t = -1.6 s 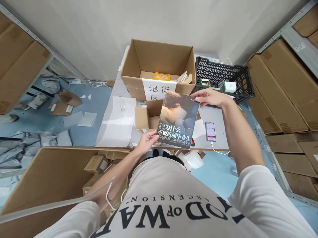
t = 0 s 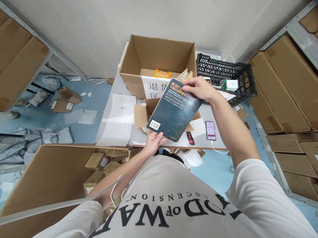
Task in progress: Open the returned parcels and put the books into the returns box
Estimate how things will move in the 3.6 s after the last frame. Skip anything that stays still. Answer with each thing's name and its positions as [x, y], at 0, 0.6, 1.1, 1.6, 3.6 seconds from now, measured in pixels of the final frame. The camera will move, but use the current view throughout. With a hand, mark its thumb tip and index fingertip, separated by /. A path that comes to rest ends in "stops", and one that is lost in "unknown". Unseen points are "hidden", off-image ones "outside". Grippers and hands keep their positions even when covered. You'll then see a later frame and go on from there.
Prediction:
dark paperback book: [175, 110] [178, 109] [174, 109] [174, 110] [184, 73]
small taped cardboard parcel: [152, 113] [152, 113] [152, 113] [152, 113] [167, 118]
left hand: [163, 133]/[160, 136] [160, 128]/[159, 124] [164, 133]/[166, 142] [164, 133]/[164, 142] [153, 134]/[151, 132]
right hand: [180, 90]/[178, 88] [188, 89]/[184, 86] [181, 89]/[179, 91] [181, 91]/[183, 94] [181, 132]/[182, 129]

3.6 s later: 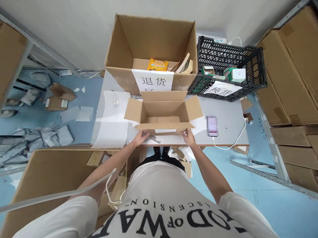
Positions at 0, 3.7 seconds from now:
left hand: [150, 134]/[149, 131] [149, 123]/[141, 121]
right hand: [180, 131]/[182, 127] [199, 117]/[184, 116]

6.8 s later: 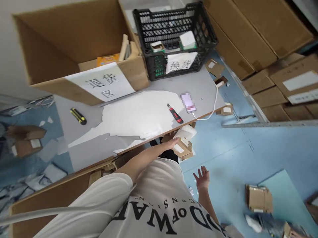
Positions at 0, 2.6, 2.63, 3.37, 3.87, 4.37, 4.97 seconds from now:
small taped cardboard parcel: hidden [121, 200] [120, 200] outside outside [90, 172] [141, 121]
left hand: [181, 136]/[183, 139] [122, 220]/[124, 212] [122, 221]/[123, 212] outside outside [62, 199]/[79, 184] [117, 124]/[126, 122]

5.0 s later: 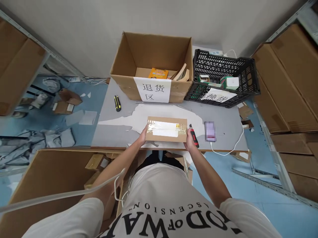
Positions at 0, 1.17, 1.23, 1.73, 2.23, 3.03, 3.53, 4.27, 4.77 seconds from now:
left hand: [148, 124]/[153, 125] [152, 136]/[153, 135] [150, 135]/[151, 135] [147, 128]/[146, 135] [146, 140]/[146, 135] [146, 127]/[143, 135] [142, 128]/[144, 135] [146, 133]/[147, 133] [148, 126]/[147, 132]

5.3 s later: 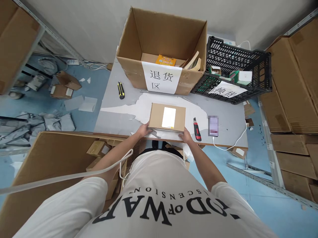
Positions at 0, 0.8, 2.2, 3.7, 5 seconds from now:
red and black utility knife: [197, 130] [197, 130] [187, 109] [196, 120] [197, 127]
right hand: [179, 134]/[180, 126] [184, 121]/[184, 128] [189, 116]/[188, 106] [204, 125]/[191, 121] [196, 132]/[195, 124]

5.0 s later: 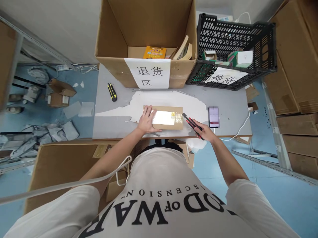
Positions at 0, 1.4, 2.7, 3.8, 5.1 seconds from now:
small taped cardboard parcel: [163, 118] [164, 116] [163, 116] [158, 113] [159, 112]
red and black utility knife: [193, 125] [187, 124] [181, 136] [186, 108] [186, 122]
left hand: [161, 131]/[157, 110] [147, 114]/[147, 109] [155, 98]/[155, 95] [144, 122]/[137, 114] [158, 127]/[152, 105]
right hand: [194, 128]/[192, 119] [188, 124]/[189, 124] [182, 135]/[180, 133] [184, 108]/[185, 109] [184, 122]/[185, 113]

